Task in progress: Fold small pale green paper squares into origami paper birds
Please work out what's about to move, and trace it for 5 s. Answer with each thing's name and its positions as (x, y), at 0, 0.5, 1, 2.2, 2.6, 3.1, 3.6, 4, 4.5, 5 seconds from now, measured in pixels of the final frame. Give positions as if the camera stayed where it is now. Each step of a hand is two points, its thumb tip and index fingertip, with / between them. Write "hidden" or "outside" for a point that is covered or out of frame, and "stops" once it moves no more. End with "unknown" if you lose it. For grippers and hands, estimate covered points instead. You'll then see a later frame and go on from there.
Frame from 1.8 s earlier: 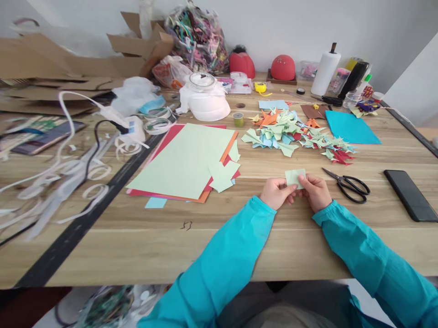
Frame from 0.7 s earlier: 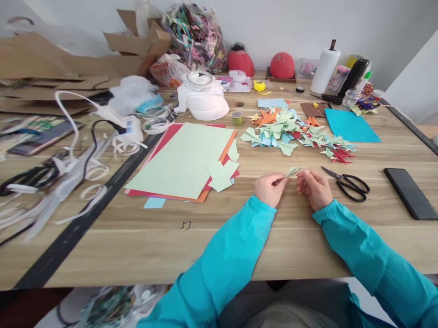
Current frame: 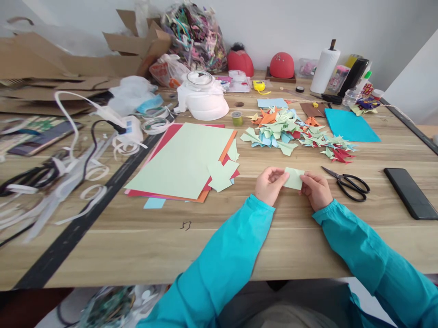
small pale green folded paper: (294, 179) (291, 181) (293, 184) (295, 184) (292, 181) (295, 182) (295, 185) (295, 188) (296, 186) (294, 190)
left hand: (291, 174)/(285, 172) (293, 179)/(289, 175) (292, 178)/(293, 173) (296, 178)/(292, 177) (292, 172)/(289, 177) (293, 184)/(295, 174) (296, 182)/(297, 176) (296, 180)/(296, 179) (294, 179)/(296, 180) (296, 182)/(299, 178)
right hand: (300, 176)/(301, 185) (294, 181)/(292, 177) (297, 181)/(296, 173) (300, 176)/(297, 175) (294, 184)/(292, 175) (297, 179)/(297, 176) (297, 180)/(297, 180) (294, 181)/(296, 181) (294, 182)/(295, 181) (290, 185)/(294, 182)

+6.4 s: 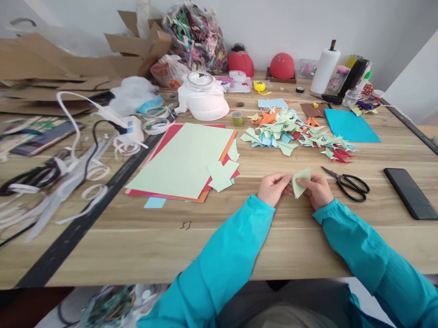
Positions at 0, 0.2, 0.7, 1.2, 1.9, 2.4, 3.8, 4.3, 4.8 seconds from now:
small pale green folded paper: (300, 182) (300, 182) (300, 183) (298, 184) (294, 191) (293, 192) stops
left hand: (295, 175)/(296, 178) (297, 177)/(295, 179) (298, 181)/(294, 177) (297, 181)/(292, 179) (297, 182)/(296, 180) (298, 182)/(297, 180) (300, 186)/(295, 186) (294, 184)/(296, 177) (298, 183)/(295, 185)
right hand: (296, 180)/(295, 179) (296, 181)/(294, 179) (296, 180)/(295, 180) (295, 182)/(296, 181) (290, 187)/(292, 187) (288, 192)/(289, 188) stops

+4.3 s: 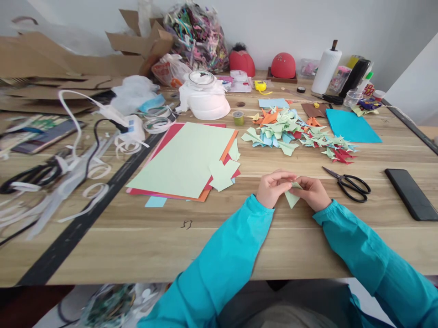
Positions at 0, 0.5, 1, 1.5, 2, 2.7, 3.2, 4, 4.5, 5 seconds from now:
small pale green folded paper: (293, 194) (292, 195) (293, 192) (295, 191) (289, 197) (293, 178) (291, 180) (291, 184) (291, 186) (290, 188)
left hand: (295, 184)/(297, 177) (299, 183)/(296, 185) (292, 176)/(294, 176) (298, 182)/(295, 180) (294, 176)/(292, 176) (291, 177)/(288, 171) (292, 179)/(289, 173) (297, 183)/(293, 176) (298, 184)/(293, 177) (300, 183)/(298, 180)
right hand: (289, 190)/(291, 188) (288, 192)/(289, 189) (290, 189)/(292, 189) (291, 189)/(293, 188) (286, 195)/(289, 193) (304, 173)/(297, 181) (299, 178)/(296, 183) (296, 179)/(295, 185) (295, 182)/(295, 185) (293, 184)/(296, 188)

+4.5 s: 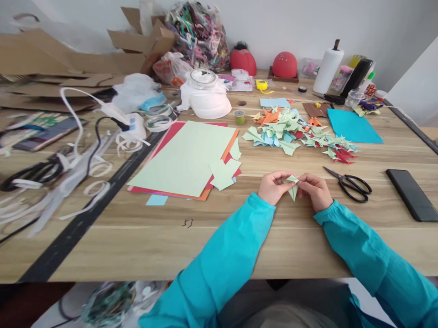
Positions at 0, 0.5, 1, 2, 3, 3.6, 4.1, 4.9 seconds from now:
left hand: (299, 184)/(295, 176) (302, 183)/(299, 180) (294, 176)/(293, 178) (297, 183)/(295, 176) (291, 172)/(296, 173) (295, 180)/(290, 171) (296, 179)/(293, 182) (299, 180)/(294, 185)
right hand: (296, 182)/(296, 185) (294, 184)/(297, 188) (292, 187)/(296, 189) (296, 180)/(297, 185) (299, 179)/(300, 182) (299, 177)/(298, 183) (288, 191)/(292, 193) (290, 190)/(296, 201)

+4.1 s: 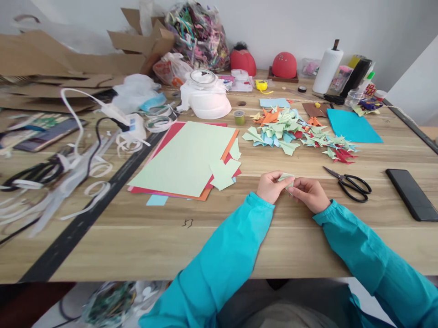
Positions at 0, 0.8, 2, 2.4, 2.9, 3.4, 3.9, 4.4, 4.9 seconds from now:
small pale green folded paper: (287, 181) (288, 184) (295, 181) (294, 182) (294, 182) (295, 181) (295, 182) (295, 180) (295, 177)
right hand: (288, 191)/(292, 193) (290, 189)/(296, 201) (298, 180)/(299, 179) (297, 183)/(301, 186) (297, 184)/(299, 183) (298, 182)/(300, 182) (297, 183)/(300, 185) (301, 177)/(301, 176) (292, 186)/(294, 179)

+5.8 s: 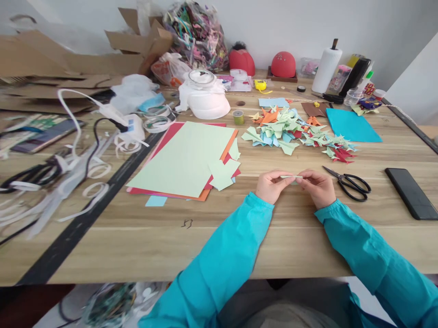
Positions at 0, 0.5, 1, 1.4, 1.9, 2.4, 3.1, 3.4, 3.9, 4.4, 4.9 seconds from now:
small pale green folded paper: (292, 179) (294, 182) (295, 182) (294, 183) (295, 185) (296, 183) (303, 180) (300, 175) (300, 175) (299, 180) (298, 185)
left hand: (297, 178)/(296, 177) (298, 179)/(296, 178) (295, 176)/(292, 178) (295, 177)/(292, 183) (298, 180)/(296, 179) (294, 173)/(290, 183) (303, 184)/(303, 187) (300, 178)/(297, 182) (304, 185)/(299, 184) (298, 177)/(296, 169) (298, 183)/(298, 171)
right hand: (297, 180)/(297, 178) (297, 181)/(298, 181) (299, 180)/(300, 181) (298, 181)/(298, 182) (297, 182)/(297, 182) (298, 180)/(299, 181) (300, 177)/(298, 181) (299, 175)/(300, 187) (301, 174)/(304, 188) (304, 170)/(302, 186) (301, 173)/(298, 187)

